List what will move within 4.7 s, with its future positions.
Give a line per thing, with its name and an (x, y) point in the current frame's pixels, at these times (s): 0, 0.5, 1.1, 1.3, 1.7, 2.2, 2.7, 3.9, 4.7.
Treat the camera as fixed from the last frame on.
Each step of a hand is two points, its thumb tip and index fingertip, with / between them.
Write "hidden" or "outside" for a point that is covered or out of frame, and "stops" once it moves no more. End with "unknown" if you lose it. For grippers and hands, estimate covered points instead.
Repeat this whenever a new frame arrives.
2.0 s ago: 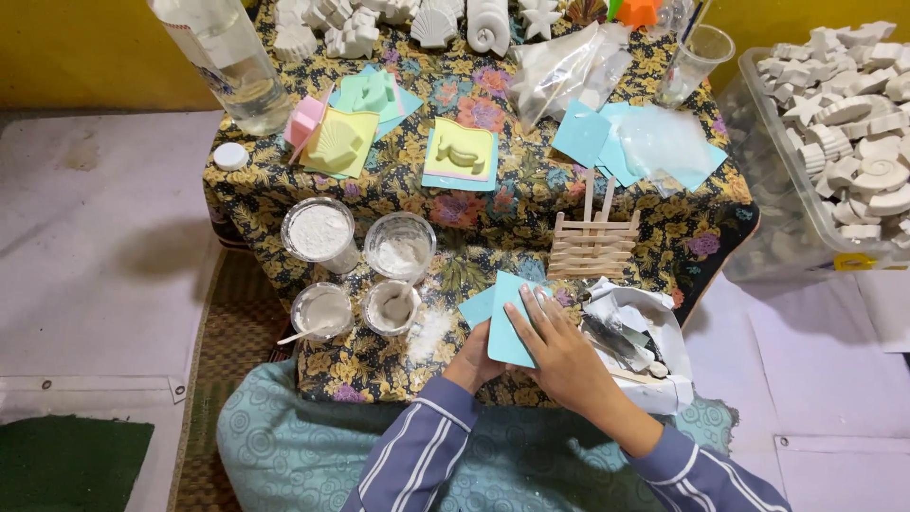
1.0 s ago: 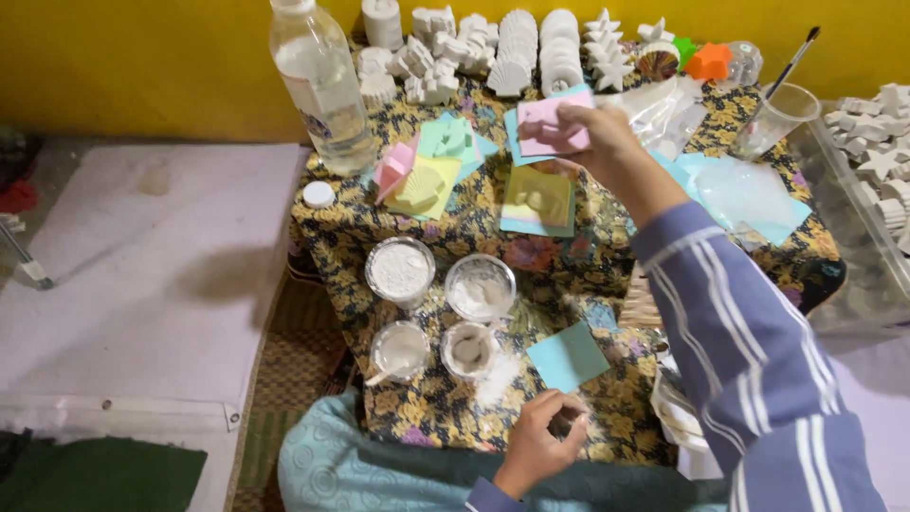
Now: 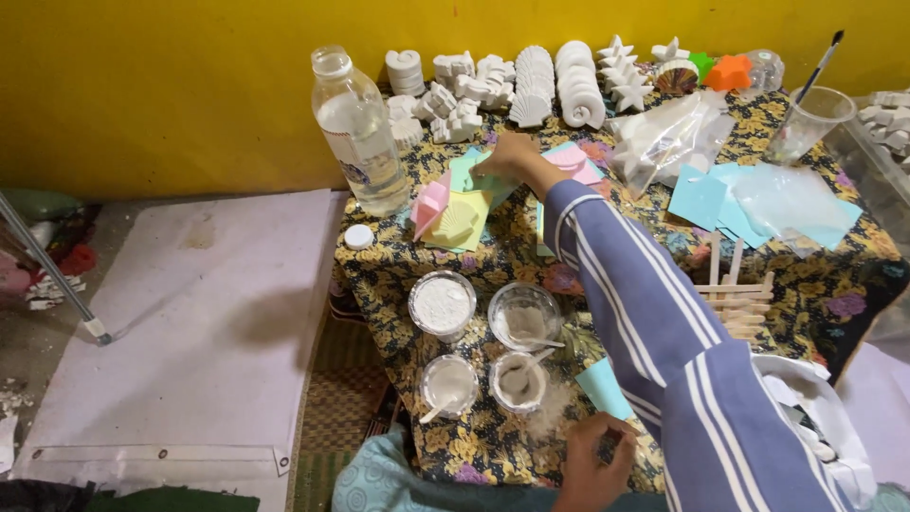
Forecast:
green silicone mold: (471, 171) (479, 174) (489, 138) (537, 182) (649, 375) (661, 360) (672, 413) hidden (641, 370)
large blue square sheet: (508, 181) (510, 186) (499, 162) (537, 227) (652, 420) (658, 343) (643, 368) (642, 379) (788, 315)
left hand: (630, 430)/(637, 438) (639, 425)/(641, 445) (629, 422)/(627, 431) (623, 420)/(626, 432) (582, 397)/(604, 397) (647, 405)/(658, 362) (640, 419)/(657, 374) (640, 398)/(616, 376) (611, 391)/(598, 377)
right hand: (467, 172)/(495, 164) (469, 176)/(503, 166) (496, 156)/(497, 110) (538, 212)/(538, 158) (653, 384)/(680, 332) (692, 373)/(656, 342) (681, 371)/(640, 374) (702, 395)/(684, 352) (840, 332)/(839, 315)

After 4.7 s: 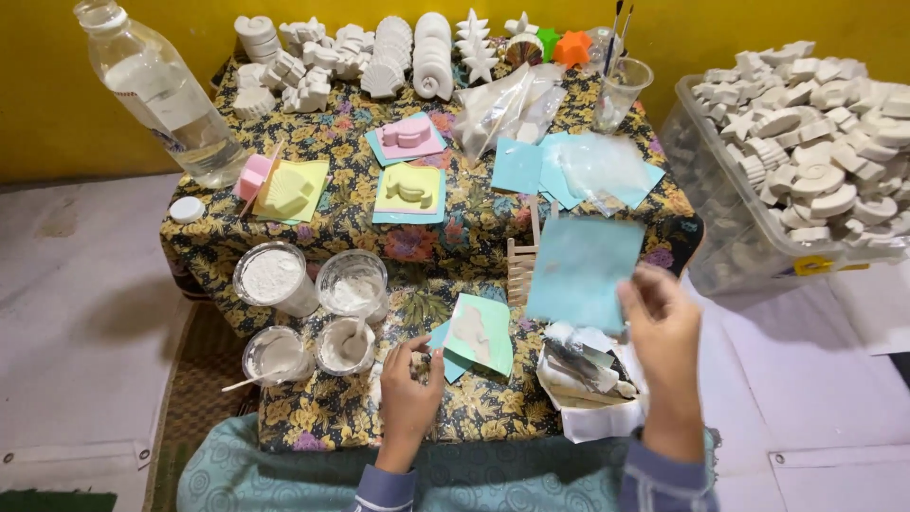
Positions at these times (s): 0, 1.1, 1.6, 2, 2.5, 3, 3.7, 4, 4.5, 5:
green silicone mold: (481, 334) (481, 334) (458, 335) (469, 328) (489, 338) (543, 335) (565, 337) stops
large blue square sheet: (584, 272) (536, 164) stops
white plaster dolphin: (472, 333) (472, 333) (447, 337) (457, 334) (479, 357) (530, 351) (555, 354) (557, 355) (560, 358) (561, 364)
left hand: (438, 353)/(432, 342) (446, 341)/(442, 344) (430, 345)/(435, 344) (427, 353)/(434, 356) (462, 345)/(473, 351) (542, 353)/(533, 344) (560, 358)/(553, 349) (557, 366)/(550, 358) (563, 367)/(561, 352) (572, 375)/(571, 348)
right hand: (617, 284)/(622, 269) (487, 294)/(487, 278) (458, 350)/(476, 310) (485, 345)/(486, 317) (504, 345)/(497, 353) (559, 339)/(563, 354) (581, 334)/(580, 342) (582, 330)/(580, 342) (588, 328)/(585, 339) (592, 332)/(584, 344)

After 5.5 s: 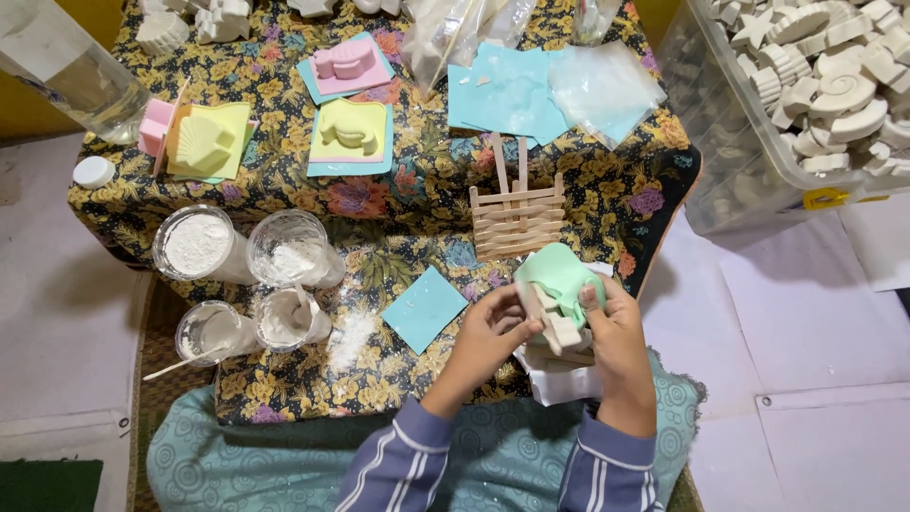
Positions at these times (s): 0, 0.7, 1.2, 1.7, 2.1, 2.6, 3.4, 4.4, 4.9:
green silicone mold: (559, 280) (556, 272) (584, 266) (623, 278) (630, 276) (558, 283) (517, 329) (201, 46) (226, 94)
white plaster dolphin: (547, 316) (511, 302) (530, 291) (502, 282) (451, 309) (438, 311) stops
left hand: (543, 327)/(528, 292) (516, 307)/(532, 291) (503, 304)/(529, 290) (470, 294)/(504, 285) (438, 303)/(455, 331) (439, 301)/(411, 294) (504, 350)/(499, 351) (374, 345)/(388, 350) (386, 333)/(388, 334)
right hand: (581, 282)/(562, 289) (541, 302)/(552, 273) (609, 283)/(609, 254) (650, 283)/(634, 272) (669, 275)/(654, 262) (578, 307)/(586, 266) (541, 315)/(543, 301) (227, 54)/(233, 49) (295, 162)/(265, 135)

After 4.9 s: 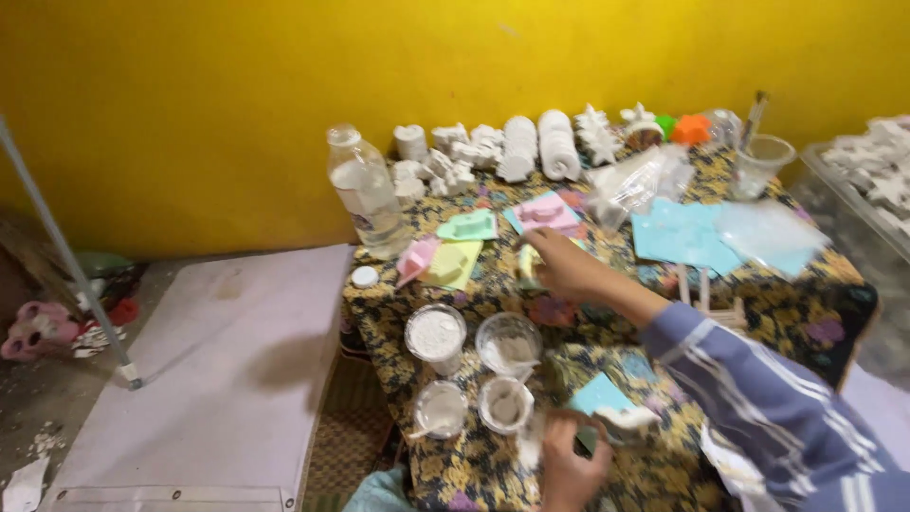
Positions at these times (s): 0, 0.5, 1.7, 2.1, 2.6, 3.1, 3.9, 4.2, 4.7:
white plaster dolphin: (626, 418) (625, 423) (700, 413) (696, 422) (702, 427) (702, 425) (705, 426) (691, 403) (689, 409)
left hand: (599, 428)/(598, 430) (632, 437)/(603, 387) (712, 424)/(702, 408) (708, 429)/(695, 418) (711, 432)/(699, 420) (708, 427)/(694, 416) (711, 434)/(696, 420) (705, 407)/(693, 394) (697, 421)/(689, 393)
right hand: (535, 274)/(514, 255) (681, 427)/(670, 405) (743, 433)/(737, 377) (729, 425)/(718, 409) (737, 417)/(728, 414) (744, 414)/(731, 402) (739, 410)/(732, 413) (745, 413)/(729, 406) (739, 406)/(729, 416)

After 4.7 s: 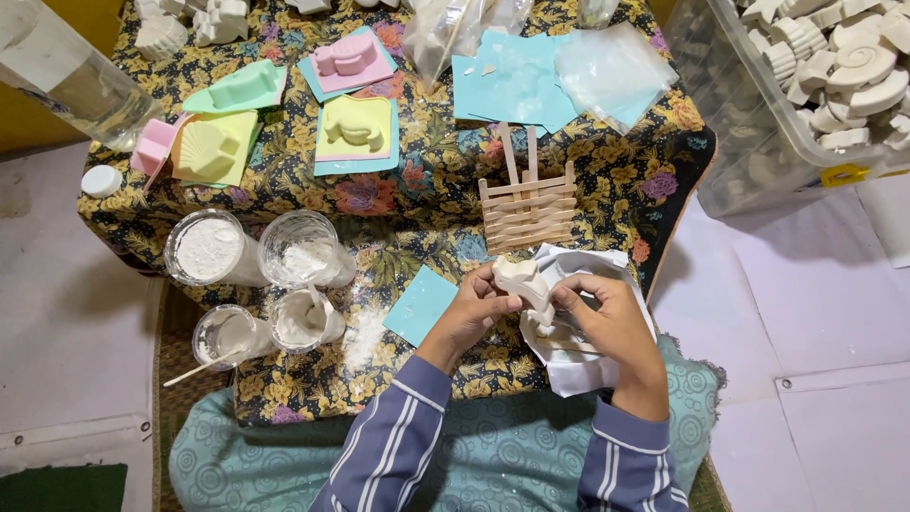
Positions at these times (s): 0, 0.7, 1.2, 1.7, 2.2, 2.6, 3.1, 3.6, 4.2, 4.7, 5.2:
white plaster dolphin: (523, 286) (531, 280) (543, 295) (537, 297) (540, 298) (545, 300) (551, 310) (532, 303) (535, 333) (538, 330) (533, 310)
left hand: (522, 302)/(521, 272) (529, 303)/(525, 282) (530, 323)/(548, 306) (528, 320)/(543, 306) (531, 325)/(546, 309) (533, 325)/(550, 309) (523, 322)/(542, 314) (524, 310)/(527, 309) (529, 318)/(530, 324) (533, 315)/(533, 324) (525, 299)/(535, 300)
right hand: (555, 286)/(546, 297) (552, 291)/(558, 258) (566, 289)/(575, 244) (550, 297)/(551, 304) (548, 298)/(552, 307) (555, 301)/(552, 307) (595, 285)/(583, 278) (554, 314)/(548, 297) (548, 315)/(544, 325) (550, 310)/(549, 321) (555, 295)/(547, 302)

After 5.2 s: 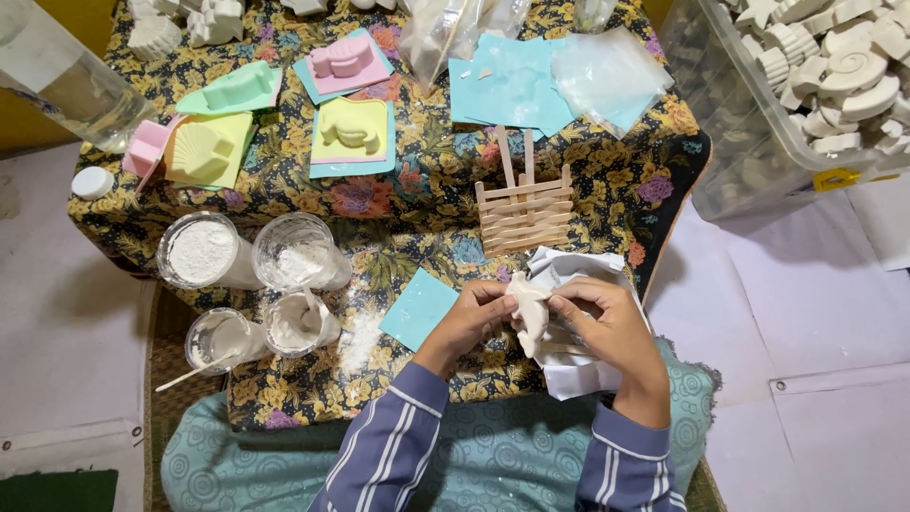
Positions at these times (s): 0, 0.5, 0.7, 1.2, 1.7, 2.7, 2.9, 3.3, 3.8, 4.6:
white plaster dolphin: (529, 311) (525, 311) (528, 312) (527, 316) (558, 289) (538, 284) (524, 279) (522, 296) (522, 295) (512, 302)
dark sandpaper piece: (588, 324) (588, 324) (588, 324) (588, 324) (588, 324) (588, 324) (588, 324) (568, 321) (554, 317) (582, 329)
left hand: (521, 300)/(531, 301) (514, 296)/(524, 308) (517, 297)/(525, 308) (521, 306)/(524, 312) (538, 303)/(534, 276) (537, 305)/(532, 283) (520, 294)/(519, 278) (519, 311)/(523, 293) stops
right hand: (551, 296)/(543, 303) (546, 301)/(540, 304) (555, 301)/(546, 302) (535, 329)/(533, 290) (578, 282)/(579, 270) (575, 295)/(577, 276) (566, 327)/(573, 292) (568, 320)/(587, 320) (538, 315)/(545, 285) (584, 296)/(585, 276)

